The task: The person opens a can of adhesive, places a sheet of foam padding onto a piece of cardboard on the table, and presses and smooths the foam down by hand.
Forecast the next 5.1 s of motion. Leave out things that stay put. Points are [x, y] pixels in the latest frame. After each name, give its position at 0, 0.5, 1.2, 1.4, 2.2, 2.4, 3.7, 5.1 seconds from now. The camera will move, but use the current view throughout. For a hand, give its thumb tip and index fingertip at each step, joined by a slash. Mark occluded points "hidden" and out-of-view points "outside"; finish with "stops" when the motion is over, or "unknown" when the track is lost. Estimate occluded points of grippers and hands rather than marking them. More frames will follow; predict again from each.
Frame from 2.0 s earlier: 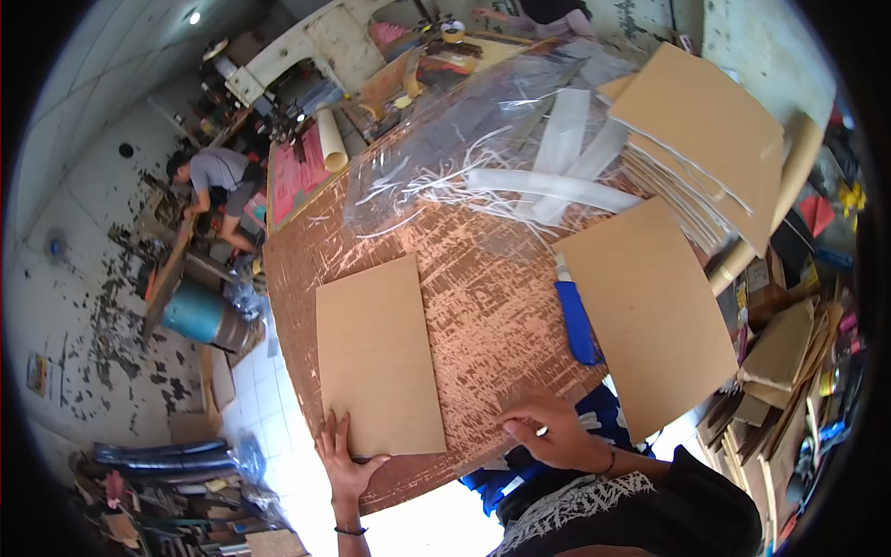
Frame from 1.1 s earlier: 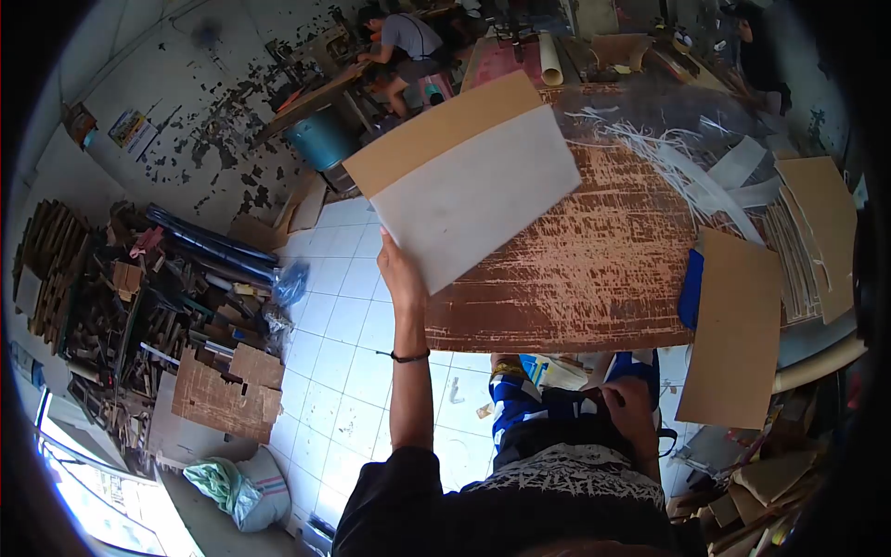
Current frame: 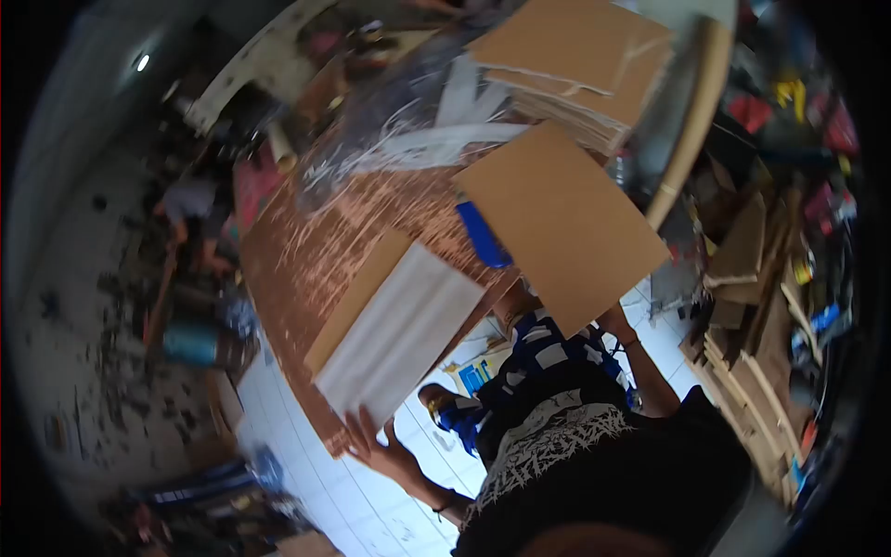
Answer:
yellow adhesive can: [802, 269] [807, 249] [812, 215] [639, 146] [382, 402] [374, 398] [363, 384] [360, 383]
round metal can lid: hidden hidden hidden [671, 145] [386, 388] [376, 383] [316, 368] [375, 324]
left hand: [389, 422]/[360, 408] [388, 383]/[369, 379] [373, 390]/[365, 377] [405, 365]/[388, 346] [422, 407]/[395, 380] [422, 400]/[395, 373] [386, 378]/[347, 370] [381, 376]/[346, 375]
right hand: [584, 304]/[583, 294] [822, 252]/[826, 256] [817, 210]/[829, 202] [650, 131]/[653, 111] [389, 427]/[371, 384] [375, 412]/[366, 381] [302, 376]/[311, 368] [344, 303]/[340, 294]

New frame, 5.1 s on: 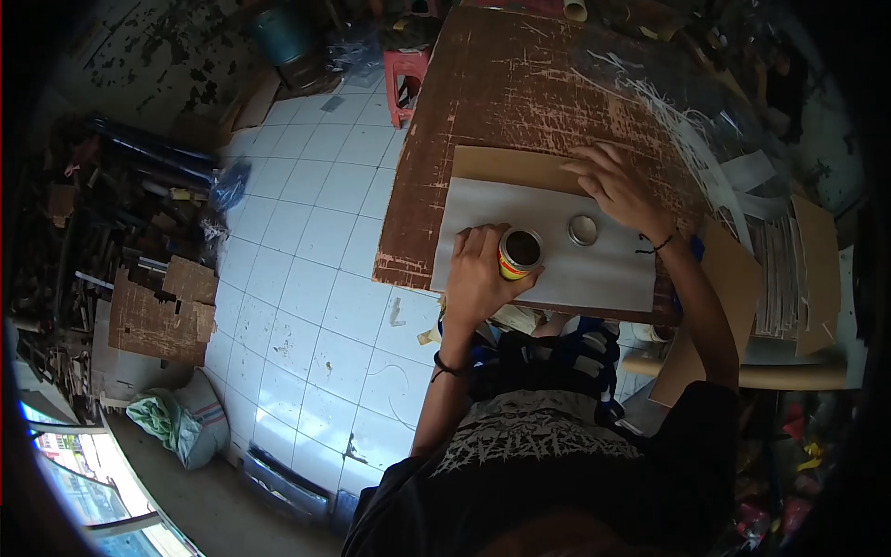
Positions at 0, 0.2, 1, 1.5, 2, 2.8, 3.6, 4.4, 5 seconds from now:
right hand: [578, 180]/[569, 164] [625, 155]/[607, 133] [695, 157]/[677, 128] [646, 181]/[633, 151] [583, 203]/[573, 180] [664, 169]/[590, 144] [666, 161]/[649, 140] [532, 170]/[527, 154] [520, 170]/[517, 145]

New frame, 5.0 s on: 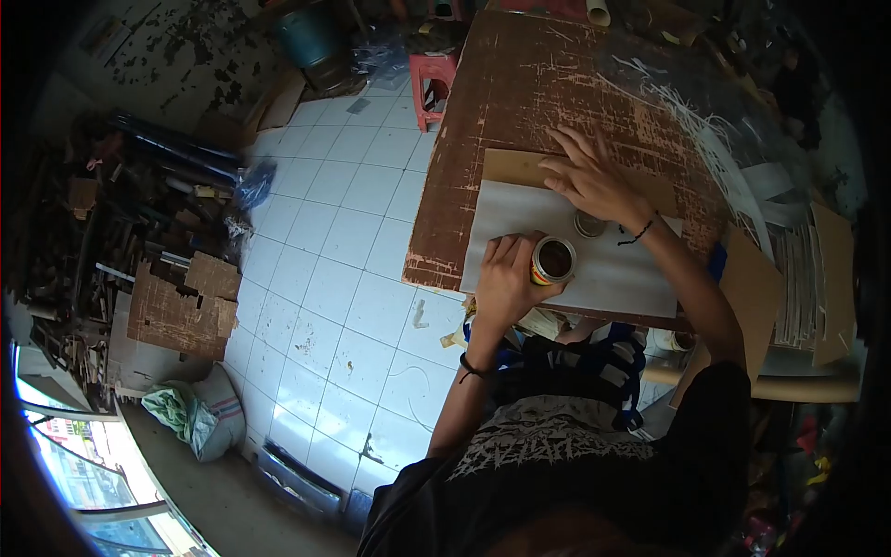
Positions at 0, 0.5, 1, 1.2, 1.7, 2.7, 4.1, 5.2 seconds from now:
right hand: [550, 174]/[546, 149] [529, 170]/[516, 152] [550, 168]/[544, 142] [509, 166]/[502, 141] [539, 170]/[532, 164] [788, 58]/[641, 15] [536, 171]/[527, 146] [595, 181]/[602, 187]

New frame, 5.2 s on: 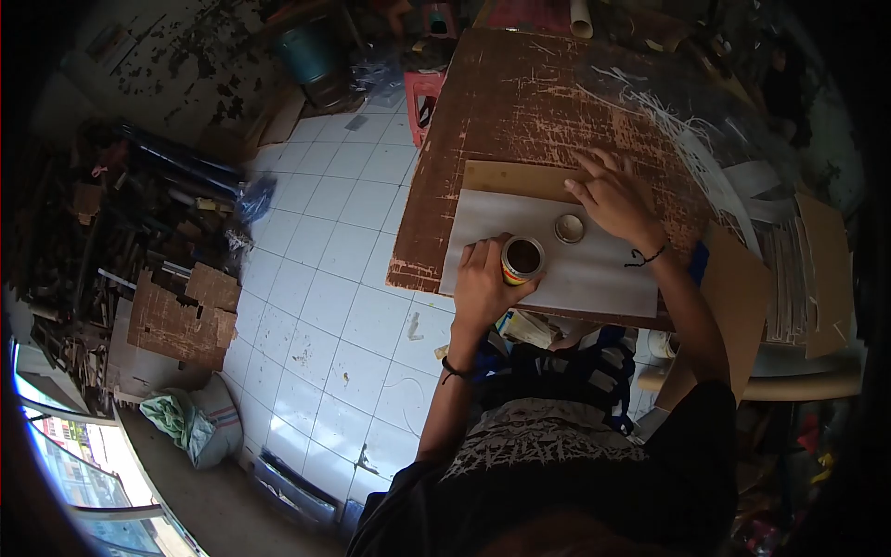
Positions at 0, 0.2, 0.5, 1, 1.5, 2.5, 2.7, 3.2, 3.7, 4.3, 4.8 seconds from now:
yellow adhesive can: [521, 262] [520, 261] [520, 261] [520, 262] [518, 261] [519, 261] [521, 260] [520, 261] [512, 270] [511, 262] [542, 276]
round metal can lid: [568, 228] [568, 228] [568, 228] [568, 228] [568, 228] [568, 228] [564, 231] [532, 252] [512, 258] [515, 256] [535, 262]
left hand: [538, 275]/[507, 240] [539, 273]/[509, 237] [535, 275]/[508, 240] [536, 275]/[507, 237] [536, 275]/[507, 238] [538, 275]/[508, 237] [539, 275]/[508, 237] [537, 276]/[506, 235] [534, 274]/[504, 240] [530, 271]/[500, 230] [556, 287]/[507, 233]
right hand: [568, 185]/[577, 192] [584, 186]/[588, 191] [598, 173]/[596, 183] [617, 177]/[612, 188] [644, 174]/[637, 185] [571, 249]/[563, 198] [570, 252]/[561, 194] [541, 277]/[519, 208] [516, 276]/[490, 237] [512, 278]/[501, 226] [534, 319]/[544, 218]

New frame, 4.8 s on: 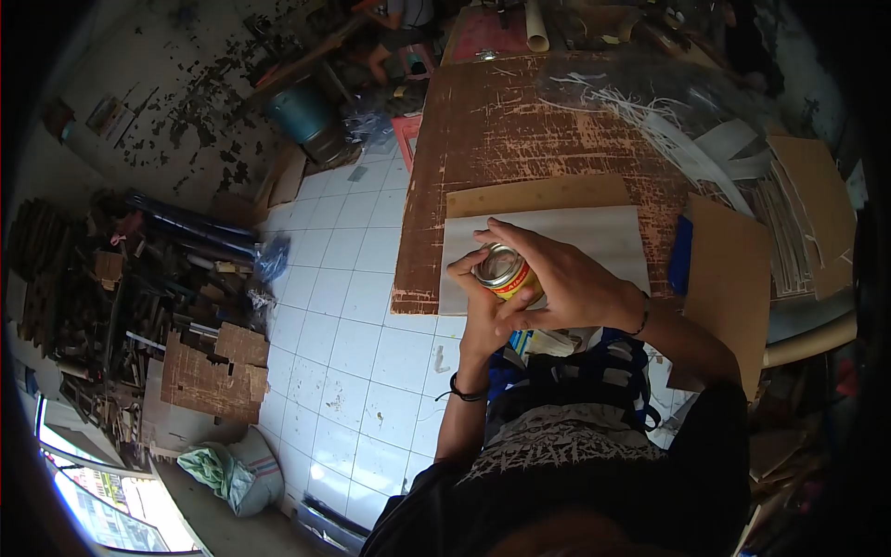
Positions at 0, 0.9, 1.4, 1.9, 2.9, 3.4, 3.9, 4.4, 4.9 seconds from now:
yellow adhesive can: [508, 276] [510, 293] [533, 262] [540, 268] [779, 499] [781, 500] [783, 502] [785, 504] hidden
round metal can lid: [498, 265] [510, 255] [535, 225] [546, 234] hidden hidden hidden hidden hidden
wide white foam strip: [723, 142] [723, 142] [723, 142] [723, 142] [723, 142] [723, 142] [723, 142] [720, 144] [628, 80]
narrow curved white foam strip: [697, 163] [697, 163] [697, 163] [697, 163] [697, 163] [697, 163] [697, 163] [697, 163] [699, 125]
left hand: [527, 284]/[478, 246] [412, 300]/[483, 244] [470, 268]/[518, 206] [488, 257]/[534, 218] [616, 295]/[623, 285] [609, 285]/[614, 279] [648, 223]/[641, 222] [686, 150]/[672, 167] [576, 51]/[571, 65]
right hand: [508, 315]/[488, 223] [499, 320]/[522, 219] [532, 301]/[580, 189] [535, 312]/[569, 243] unknown

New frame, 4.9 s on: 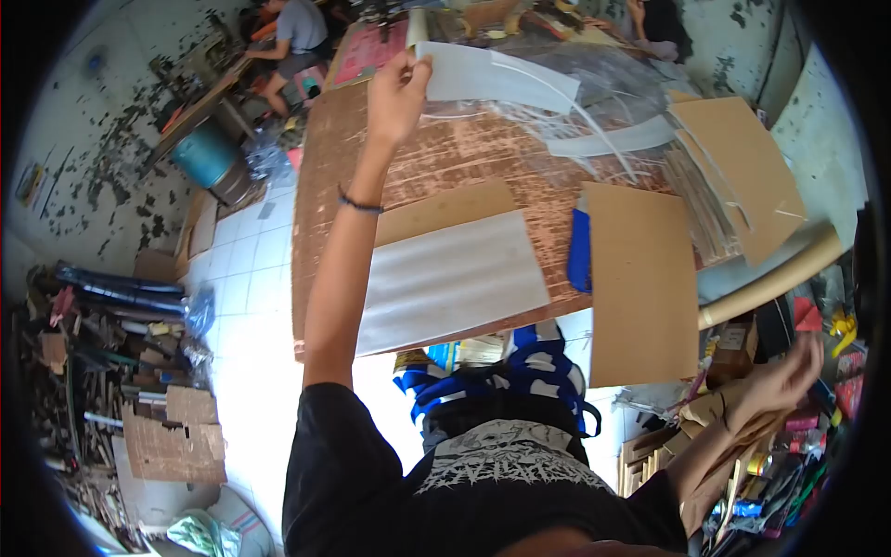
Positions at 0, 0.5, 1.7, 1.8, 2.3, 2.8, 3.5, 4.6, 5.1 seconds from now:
wide white foam strip: [494, 78] [328, 156] [399, 208] [399, 205] [401, 217] [406, 219] stops
narrow curved white foam strip: [582, 110] [562, 146] stops
left hand: [427, 62]/[424, 77] [257, 219]/[269, 223] [315, 248]/[319, 242] [320, 246]/[322, 240] [348, 265]/[329, 238] [377, 257]/[376, 237] [379, 256]/[380, 243] [466, 251]/[465, 217] [467, 256]/[461, 217]
right hand: [802, 343]/[811, 334] [561, 152]/[555, 126] [511, 186]/[477, 175] [513, 184]/[477, 173] [488, 201]/[488, 186] [488, 217]/[485, 191] [490, 223]/[488, 208] [517, 223]/[512, 208] [480, 243]/[476, 205]

